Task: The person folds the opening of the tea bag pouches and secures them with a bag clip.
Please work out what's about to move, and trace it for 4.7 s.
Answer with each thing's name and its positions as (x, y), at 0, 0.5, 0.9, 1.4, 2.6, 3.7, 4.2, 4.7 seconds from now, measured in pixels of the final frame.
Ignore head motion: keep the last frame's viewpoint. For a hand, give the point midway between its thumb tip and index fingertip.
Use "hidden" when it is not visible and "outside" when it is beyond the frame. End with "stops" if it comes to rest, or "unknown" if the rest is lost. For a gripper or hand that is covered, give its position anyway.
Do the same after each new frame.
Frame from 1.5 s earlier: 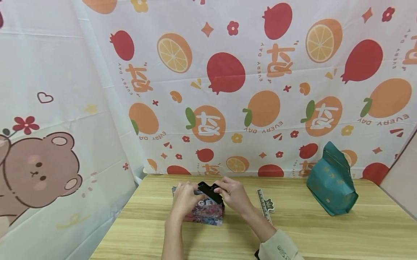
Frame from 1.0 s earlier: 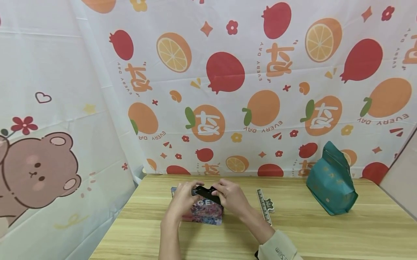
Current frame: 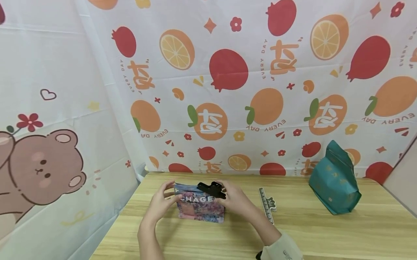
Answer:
left hand: (167, 188) (167, 191) (167, 190) (163, 189) (190, 171) (274, 191) (283, 192) (296, 191)
right hand: (203, 191) (207, 199) (207, 199) (202, 198) (245, 176) (348, 183) (347, 183) (352, 188)

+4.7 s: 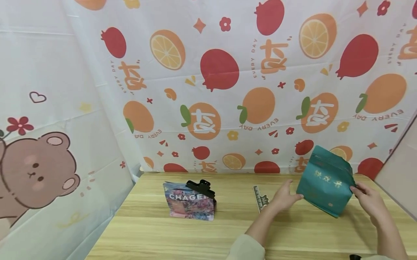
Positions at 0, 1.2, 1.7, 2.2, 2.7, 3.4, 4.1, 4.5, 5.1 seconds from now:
teal tea pouch: (326, 182) (327, 185) (323, 188) (318, 189) (319, 191) (310, 190) (302, 192) (298, 192) (288, 192)
silver metal bag clip: (260, 200) (260, 200) (260, 200) (260, 200) (260, 200) (260, 200) (260, 200) (262, 209) (252, 205)
left hand: (288, 188) (298, 194) (297, 200) (291, 196) (292, 199) (285, 199) (274, 192) (269, 192) (259, 191)
right hand: (343, 185) (337, 182) (333, 185) (325, 186) (329, 191) (318, 190) (310, 190) (305, 190) (294, 189)

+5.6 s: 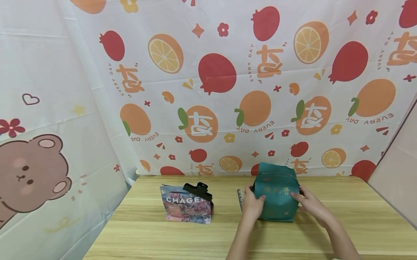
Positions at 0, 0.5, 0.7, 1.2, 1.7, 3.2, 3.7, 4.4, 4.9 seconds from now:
teal tea pouch: (277, 192) (276, 192) (276, 192) (282, 195) (284, 200) stops
left hand: (249, 191) (248, 191) (247, 186) (258, 166) (280, 165) (280, 174) (276, 175) (277, 179) (275, 180)
right hand: (282, 189) (282, 190) (284, 186) (288, 180) (287, 178) (284, 181) (281, 181) stops

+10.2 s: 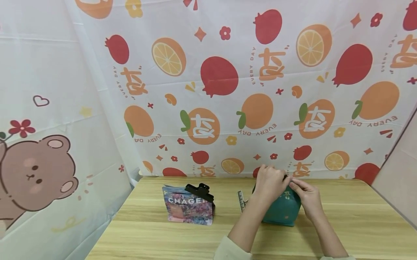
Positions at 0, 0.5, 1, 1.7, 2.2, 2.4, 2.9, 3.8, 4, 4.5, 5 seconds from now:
right hand: (279, 181) (280, 186) (278, 183) (282, 188) (282, 188) (283, 189) (284, 190) (286, 191) (285, 188) (280, 186) (281, 186)

